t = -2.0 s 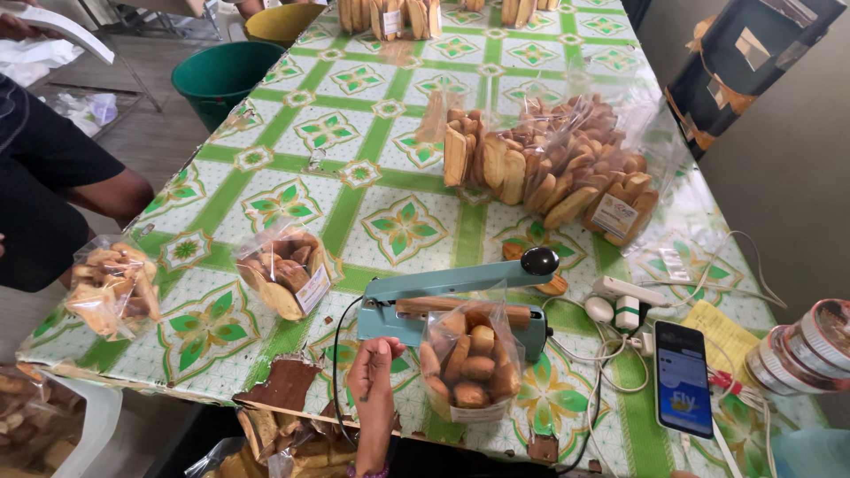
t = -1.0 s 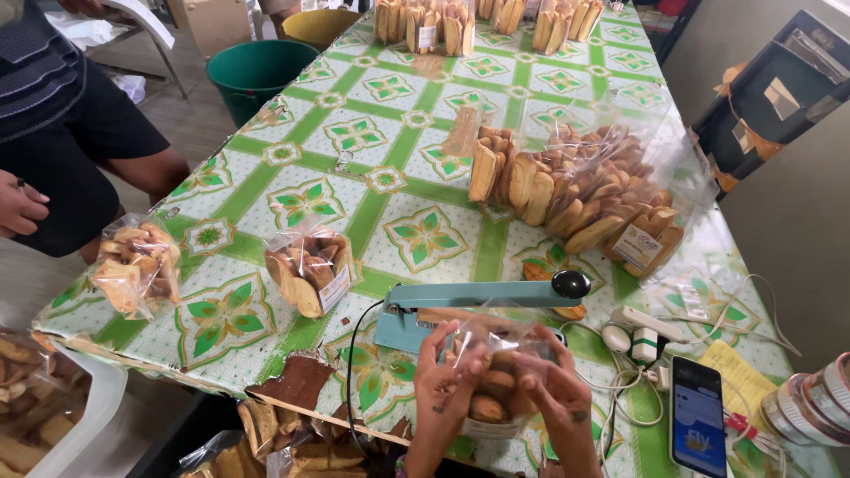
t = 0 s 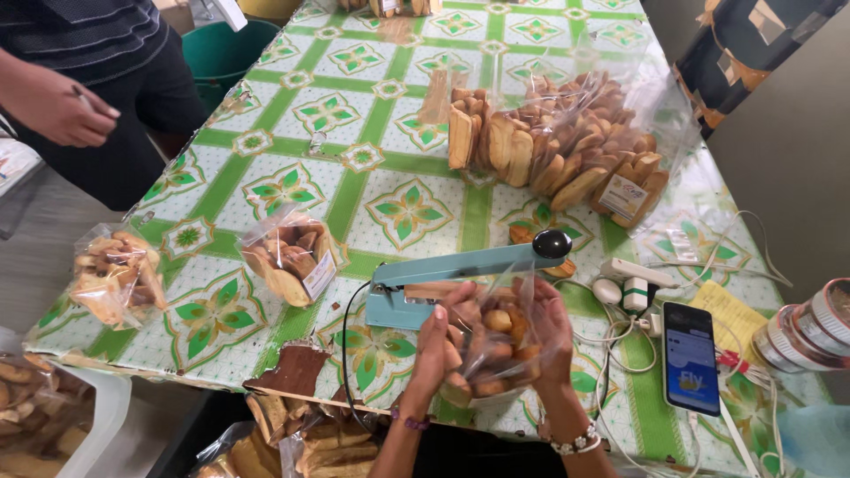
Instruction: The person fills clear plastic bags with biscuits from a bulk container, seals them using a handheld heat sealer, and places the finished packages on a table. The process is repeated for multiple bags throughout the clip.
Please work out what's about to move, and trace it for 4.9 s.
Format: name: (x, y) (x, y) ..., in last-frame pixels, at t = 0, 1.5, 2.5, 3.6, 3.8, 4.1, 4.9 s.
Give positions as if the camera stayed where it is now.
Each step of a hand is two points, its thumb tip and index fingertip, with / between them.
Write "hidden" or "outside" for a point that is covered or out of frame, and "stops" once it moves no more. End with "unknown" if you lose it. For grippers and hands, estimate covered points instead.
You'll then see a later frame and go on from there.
clear plastic bag of round biscuits: (494, 339) (482, 346) (476, 348) (480, 346) stops
left hand: (440, 308)/(462, 289) (455, 324)/(470, 307) (445, 317)/(443, 306) (447, 317)/(437, 298) (452, 324)/(422, 286) (439, 327)/(426, 296) (463, 318)/(465, 299)
right hand: (558, 298)/(535, 277) (508, 326)/(491, 311) (501, 319)/(505, 313) (510, 316)/(523, 302) (517, 320)/(537, 277) (517, 328)/(529, 273) (512, 311)/(515, 282)

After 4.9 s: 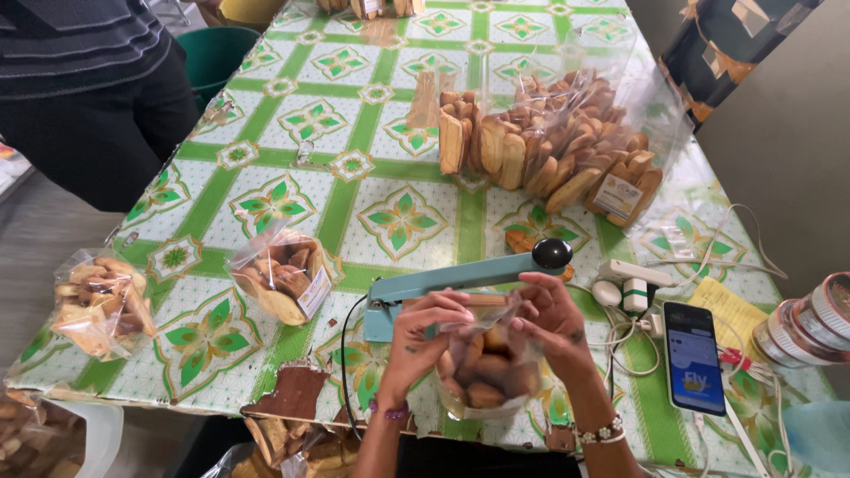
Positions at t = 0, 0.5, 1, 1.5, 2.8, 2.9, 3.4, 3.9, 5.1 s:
clear plastic bag of round biscuits: (487, 362) (487, 357) (505, 352) (505, 367) (488, 354) (486, 356) (490, 352) (488, 352) (484, 362)
left hand: (467, 331)/(468, 312) (443, 316)/(451, 294) (470, 334)/(466, 301) (473, 339)/(475, 325) (453, 312)/(457, 299) (454, 310)/(448, 299) (469, 342)/(479, 312) (460, 337)/(473, 314) (461, 332)/(463, 318)
right hand: (517, 320)/(519, 290) (532, 312)/(518, 296) (596, 299)/(572, 282) (535, 327)/(529, 316) (536, 307)/(540, 295) (536, 308)/(544, 299) (517, 330)/(505, 311) (519, 327)/(504, 313) (513, 325)/(510, 320)

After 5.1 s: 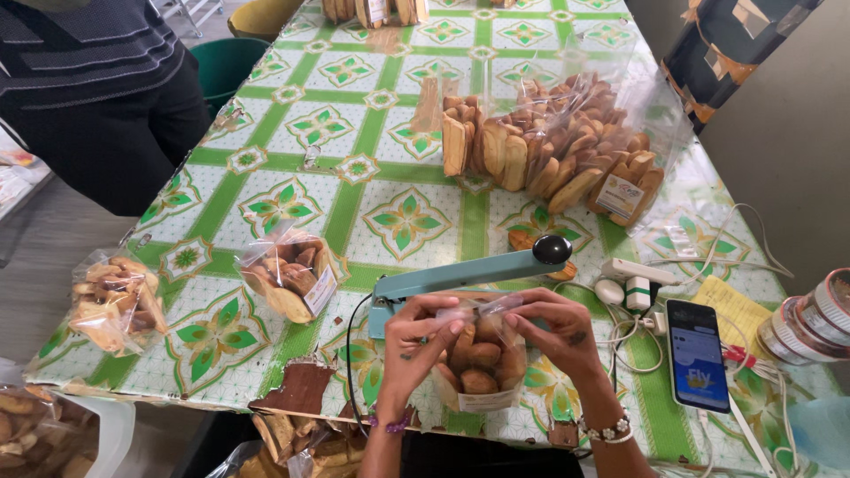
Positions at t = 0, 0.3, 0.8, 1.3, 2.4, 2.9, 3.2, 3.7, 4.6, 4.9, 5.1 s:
clear plastic bag of round biscuits: (482, 356) (482, 358) (492, 342) (484, 353) (482, 349) (482, 350) (483, 352) (483, 351) (507, 369) (498, 369) (495, 362)
left hand: (459, 326)/(461, 312) (450, 332)/(452, 312) (440, 315)/(455, 289) (450, 317)/(454, 301) (449, 340)/(466, 311) (453, 331)/(468, 319) (455, 331)/(471, 318) (425, 305)/(445, 291) (460, 328)/(494, 306) (437, 324)/(459, 294) (440, 326)/(454, 307)
right hand: (511, 320)/(508, 315) (516, 323)/(514, 316) (560, 312)/(523, 278) (511, 314)/(507, 304) (509, 339)/(493, 319) (505, 326)/(498, 314) (506, 322)/(502, 314) (559, 324)/(541, 298) (533, 312)/(532, 306) (519, 314)/(508, 303) (528, 300)/(520, 298)

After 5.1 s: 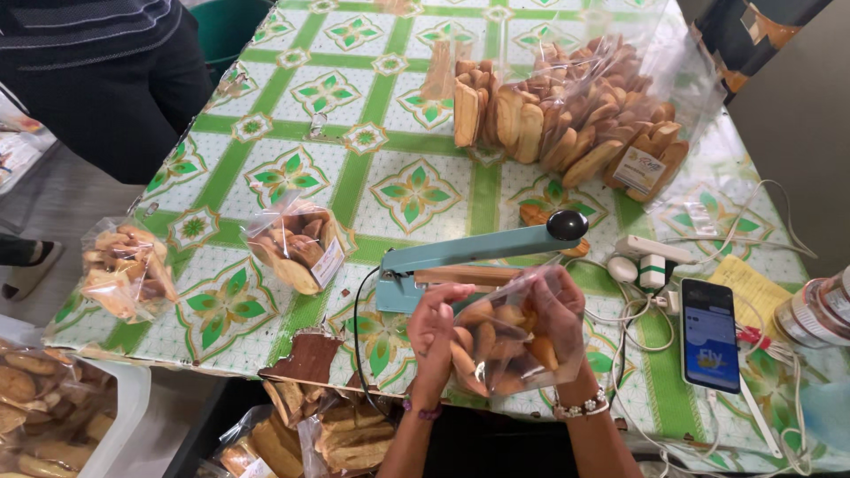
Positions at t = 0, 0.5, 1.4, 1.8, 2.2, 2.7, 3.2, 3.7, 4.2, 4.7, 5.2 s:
clear plastic bag of round biscuits: (505, 343) (497, 336) (499, 329) (503, 326) (497, 326) (489, 331) (485, 340) (491, 337) stops
left hand: (449, 305)/(463, 286) (467, 293)/(470, 284) (466, 286)/(468, 274) (483, 328)/(486, 294) (466, 314)/(483, 294) (446, 315)/(463, 299) (460, 285)/(458, 273) (454, 284)/(450, 278) (481, 315)/(488, 292) (462, 312)/(484, 295) (476, 310)/(487, 296)
right hand: (540, 281)/(532, 278) (543, 289)/(537, 281) (550, 290)/(555, 277) (554, 321)/(532, 293) (529, 313)/(513, 299) (517, 283)/(519, 276) (488, 326)/(461, 305) (483, 314)/(488, 302) (489, 302)/(497, 292) (481, 310)/(482, 296) (486, 305)/(496, 293)

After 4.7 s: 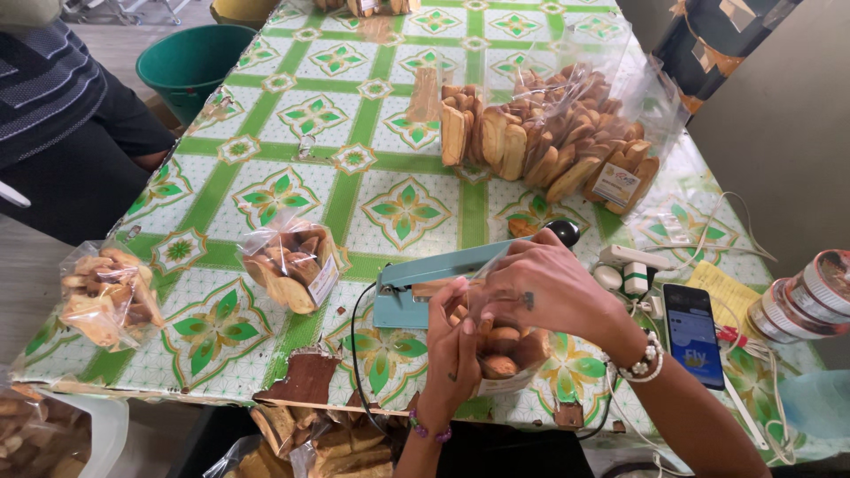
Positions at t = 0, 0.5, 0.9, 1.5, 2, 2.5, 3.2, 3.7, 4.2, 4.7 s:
clear plastic bag of round biscuits: (502, 341) (501, 342) (505, 344) (506, 350) (508, 348) (504, 328) (493, 321) (485, 324) (487, 320) (492, 325)
left hand: (466, 319)/(486, 302) (480, 316)/(490, 303) (480, 325)/(490, 299) (469, 296)/(472, 276) (490, 316)/(488, 300) (480, 311)/(486, 298) (445, 301)/(441, 273) (450, 296)/(449, 286) (468, 324)/(474, 303) (455, 322)/(471, 304)
right hand: (487, 315)/(487, 302) (491, 311)/(500, 299) (505, 322)/(481, 303) (501, 309)/(489, 305) (493, 300)/(493, 287) (515, 330)/(519, 308) (535, 299)/(525, 263) (530, 296)/(530, 290) (523, 321)/(503, 312) (527, 320)/(506, 311)

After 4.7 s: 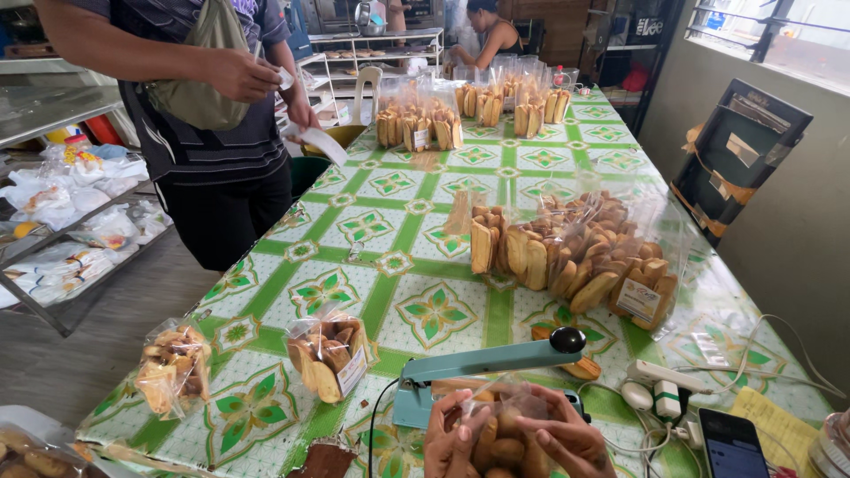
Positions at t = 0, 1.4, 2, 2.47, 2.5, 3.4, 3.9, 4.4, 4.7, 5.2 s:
clear plastic bag of round biscuits: (505, 436) (498, 439) (500, 443) (501, 450) (500, 452) (504, 461) (504, 459) (505, 460) (509, 460) (564, 470)
left hand: (466, 427)/(484, 411) (471, 440)/(475, 414) (473, 414)/(478, 407) (469, 411)/(469, 406) (469, 412)/(468, 406) (481, 440)/(478, 425) (476, 423)/(480, 418) (475, 421)/(481, 417) (484, 427)/(491, 418) (537, 423)/(547, 419)
right hand: (540, 434)/(519, 423) (535, 432)/(515, 420) (530, 411)/(517, 408) (530, 406)/(525, 400) (529, 406)/(525, 401) (533, 422)/(522, 414) (529, 422)/(512, 413) (526, 418)/(515, 414) (534, 418)/(526, 415) (594, 435)/(581, 427)

